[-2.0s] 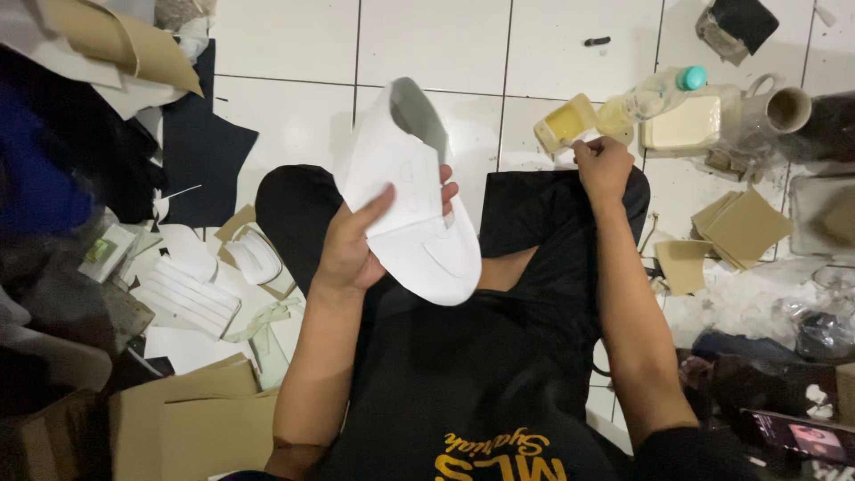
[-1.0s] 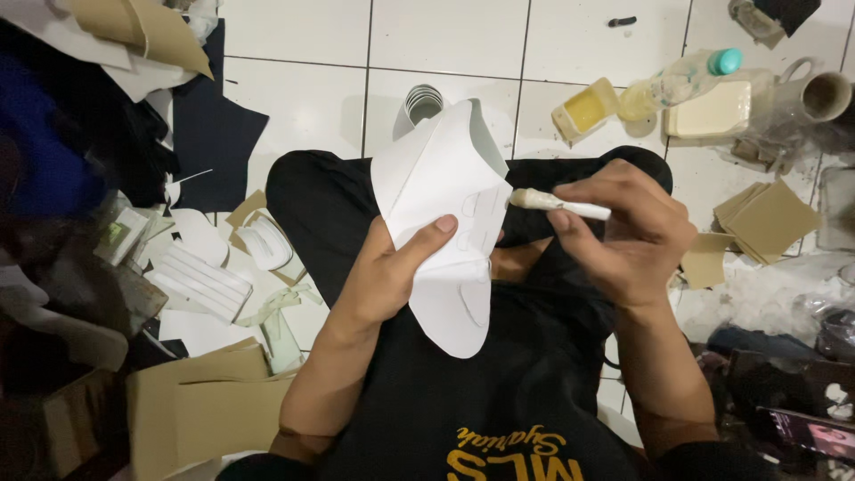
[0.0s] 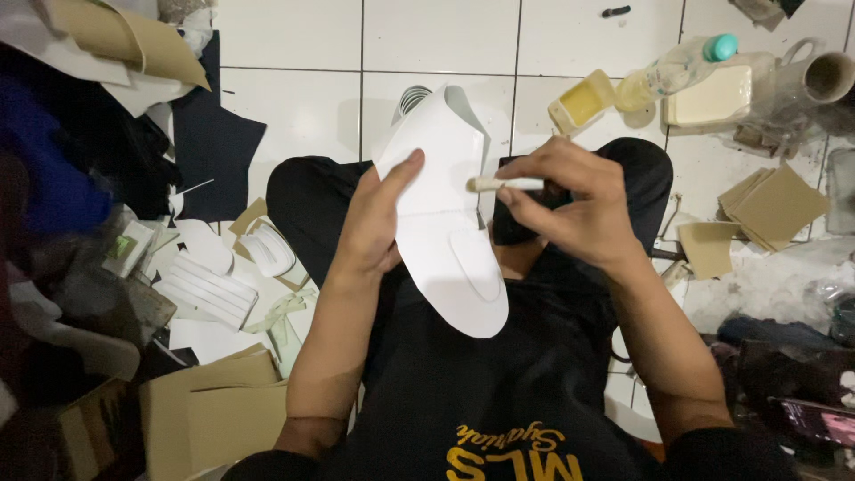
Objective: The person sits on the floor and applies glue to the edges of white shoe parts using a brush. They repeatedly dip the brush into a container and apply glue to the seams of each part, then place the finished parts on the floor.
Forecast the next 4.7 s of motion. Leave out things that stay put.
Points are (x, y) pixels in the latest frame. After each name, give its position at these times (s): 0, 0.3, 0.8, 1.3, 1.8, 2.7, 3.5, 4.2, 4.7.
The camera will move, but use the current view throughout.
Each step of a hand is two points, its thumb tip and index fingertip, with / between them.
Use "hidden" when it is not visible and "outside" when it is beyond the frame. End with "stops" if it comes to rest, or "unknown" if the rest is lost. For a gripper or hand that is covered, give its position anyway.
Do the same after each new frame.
white shoe upper: (444, 214) (443, 201) (444, 215) (444, 205) (449, 190) (449, 204) (432, 204) (437, 192) (441, 191)
white-handled glue brush: (505, 184) (544, 159) (513, 150) (496, 191) (513, 169) (488, 203) (481, 256) (523, 241) (519, 190)
left hand: (422, 164)/(435, 164) (439, 181)/(445, 173) (433, 177)/(441, 172) (429, 169)/(438, 163) (452, 185)/(448, 192) (452, 176)/(443, 194) (396, 172)/(435, 167) (397, 226)/(416, 174) (404, 245)/(420, 182)
right hand: (497, 197)/(499, 181) (547, 169)/(550, 152) (510, 163)/(509, 144) (496, 202)/(490, 191) (507, 185)/(507, 166) (498, 214)/(490, 206) (478, 273)/(462, 264) (519, 261)/(511, 239) (513, 195)/(511, 180)

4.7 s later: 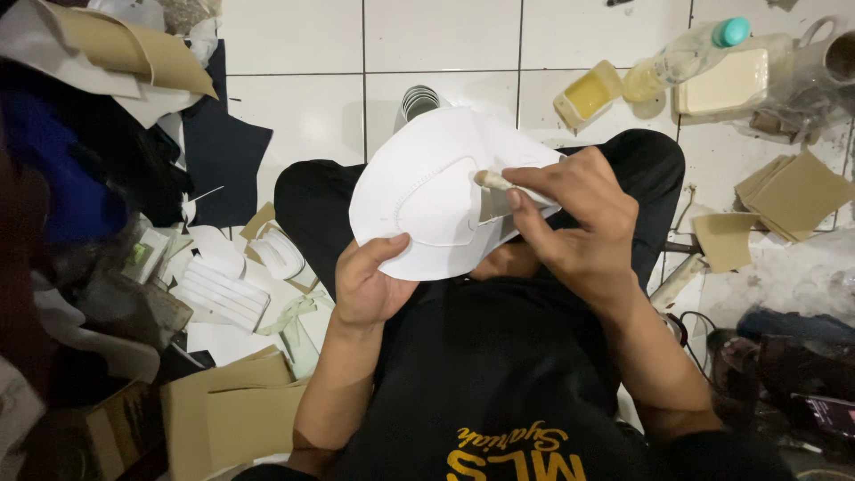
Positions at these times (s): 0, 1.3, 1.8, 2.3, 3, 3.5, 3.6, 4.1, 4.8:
white shoe upper: (438, 191) (437, 185) (435, 183) (420, 170) (405, 146) (418, 154) (422, 157) (423, 146) (445, 160)
white-handled glue brush: (513, 188) (490, 160) (496, 191) (459, 253) (594, 92) (594, 116) (597, 110) (618, 92) (508, 183)
left hand: (403, 247)/(417, 182) (378, 180)/(419, 149) (368, 180)/(412, 151) (343, 161)/(399, 134) (403, 187)/(401, 162) (424, 192)/(425, 184) (428, 194)/(430, 188) (435, 176)/(428, 199) (453, 195)/(443, 228)
right hand: (507, 194)/(504, 179) (507, 178)/(496, 173) (512, 209)/(503, 200) (463, 265)/(453, 265) (587, 93)/(596, 97) (590, 124)/(603, 123) (595, 117)/(608, 119) (624, 101)/(631, 102) (502, 197)/(509, 178)

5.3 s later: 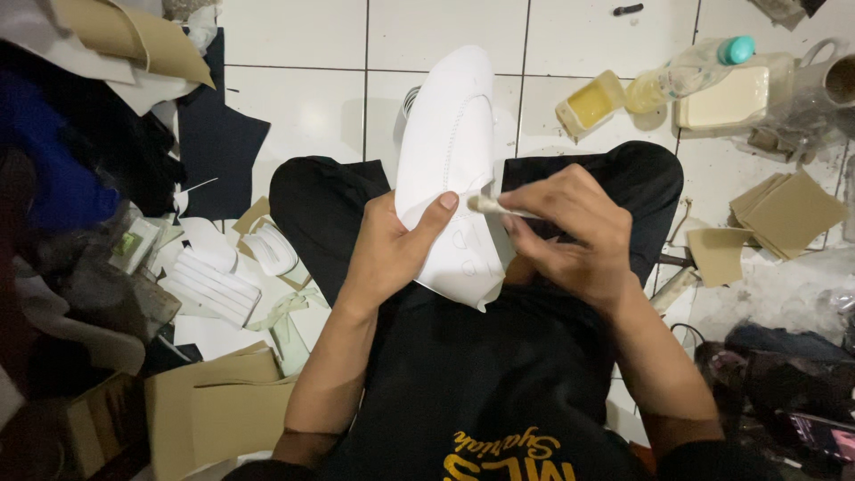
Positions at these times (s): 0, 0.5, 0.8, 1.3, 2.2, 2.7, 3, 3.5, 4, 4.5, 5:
white shoe upper: (449, 178) (454, 187) (448, 190) (447, 190) (439, 191) (445, 184) (428, 177) (386, 56) outside outside outside
white-handled glue brush: (500, 207) (497, 217) (502, 218) (492, 217) (498, 243) (493, 207) (502, 263) (594, 181) (576, 180) (578, 179) (573, 173)
left hand: (452, 203)/(437, 238) (447, 203)/(438, 232) (462, 232)/(460, 206) (450, 231)/(459, 216) (429, 219)/(449, 193) (442, 232)/(457, 202) (428, 215)/(441, 189) (358, 72)/(367, 49) (368, 56)/(333, 26) (292, 14)/outside (308, 42)/(262, 6)
right hand: (501, 220)/(498, 212) (504, 225)/(499, 224) (512, 229)/(507, 226) (510, 227)/(501, 221) (514, 247)/(504, 236) (514, 210)/(506, 200) (531, 273)/(514, 259) (596, 193)/(596, 183) (571, 193)/(575, 181) (579, 190)/(576, 179) (575, 187)/(573, 174)

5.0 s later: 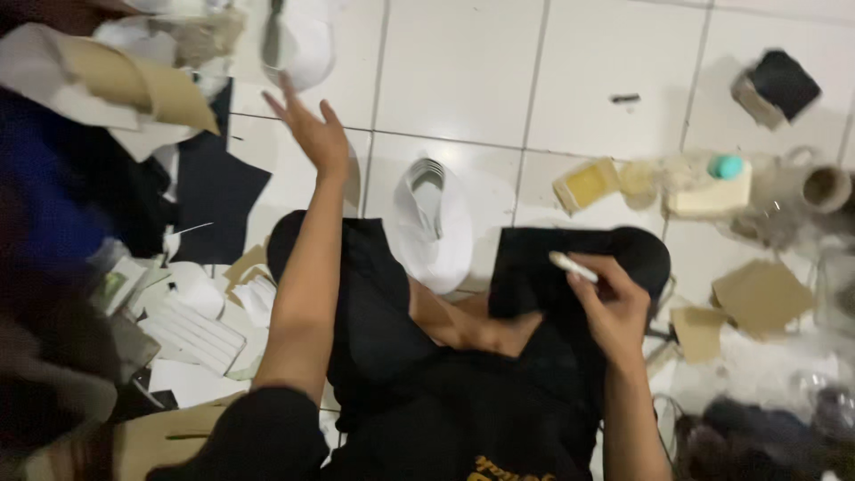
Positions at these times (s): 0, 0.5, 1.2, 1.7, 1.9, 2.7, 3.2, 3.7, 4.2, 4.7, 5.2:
white shoe upper: (432, 224) (444, 225) (432, 199) (424, 217) (426, 229) (444, 299) (442, 311) (442, 312) (440, 315) (450, 306) (449, 281)
white-handled glue brush: (574, 267) (598, 191) (586, 202) (591, 203) (591, 202) (561, 314) (550, 336) (539, 337) (504, 388) (520, 439) (532, 379)
left hand: (321, 107)/(279, 75) (457, 235)/(407, 200) (450, 230)/(395, 210) (413, 237)/(411, 206) (407, 236)/(416, 212) (419, 304)/(456, 298) (417, 318)/(455, 317) (409, 316)/(445, 315) (402, 313)/(436, 313) (412, 283)/(440, 266) (463, 350)/(471, 316)
right hand: (575, 281)/(574, 268) (593, 199)/(602, 196) (586, 211)/(595, 217) (591, 209)/(598, 212) (592, 208)/(597, 211) (551, 325)/(563, 310) (541, 342)/(548, 332) (540, 347)/(544, 339) (523, 397)/(512, 399) (515, 459)/(508, 440) (526, 398)/(522, 379)

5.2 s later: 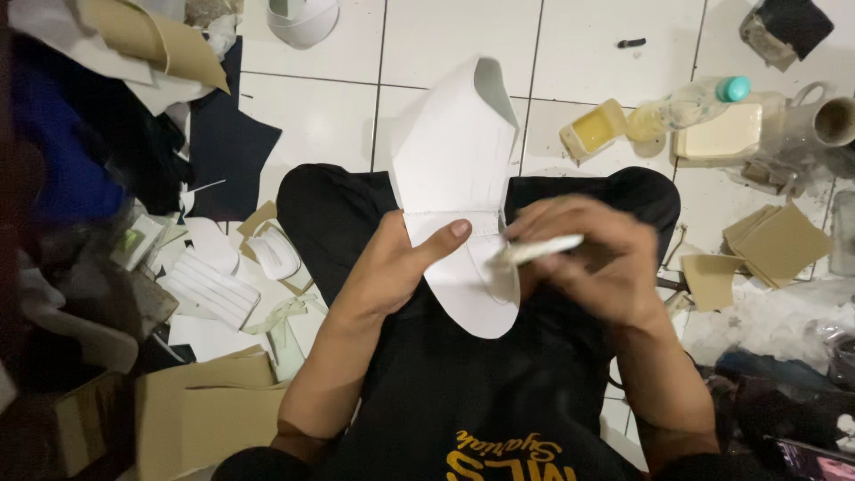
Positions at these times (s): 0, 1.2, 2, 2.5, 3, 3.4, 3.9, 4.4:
white shoe upper: (457, 200) (466, 214) (470, 225) (465, 242) (464, 185) (460, 191) (459, 205) (463, 210)
white-handled glue brush: (537, 250) (532, 233) (536, 242) (525, 292) (502, 259) (539, 186) (513, 203) (518, 205)
left hand: (470, 236)/(478, 212) (480, 232)/(486, 229) (472, 226)/(485, 225) (442, 196)/(482, 203) (418, 235)/(450, 180) (424, 243)/(454, 184) (405, 224)/(448, 178) (400, 201)/(451, 173)
right hand: (531, 267)/(527, 251) (531, 238)/(524, 231) (531, 249)/(526, 242) (532, 294)/(519, 292) (500, 265)/(491, 259) (543, 199)/(548, 185) (534, 210)/(528, 208) (542, 204)/(534, 213)

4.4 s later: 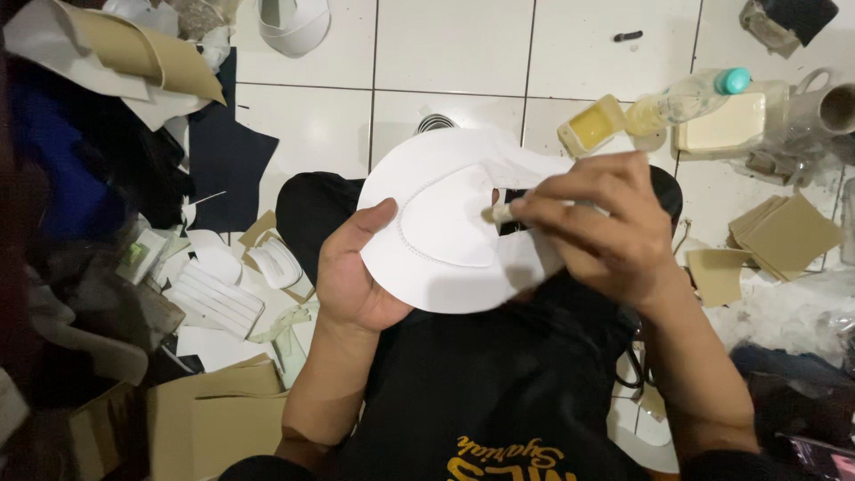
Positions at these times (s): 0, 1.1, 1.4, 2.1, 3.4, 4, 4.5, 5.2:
white shoe upper: (454, 218) (431, 195) (442, 173) (459, 192) (468, 200) (424, 164) (414, 173) (420, 162)
white-handled glue brush: (508, 212) (479, 284) (515, 227) (520, 208) (524, 219) (603, 130) (601, 122) (599, 108)
left hand: (390, 211)/(440, 181) (324, 137)/(448, 147) (438, 216)/(451, 212) (455, 232)/(445, 265) (460, 227)/(452, 259) (422, 218)/(424, 193) (427, 241)/(420, 191) (443, 241)/(446, 202)
right hand: (532, 210)/(524, 220) (491, 301)/(470, 286) (515, 238)/(513, 224) (523, 204)/(521, 206) (520, 201)/(538, 229) (611, 142)/(607, 132) (601, 135)/(609, 128) (616, 120)/(616, 118)

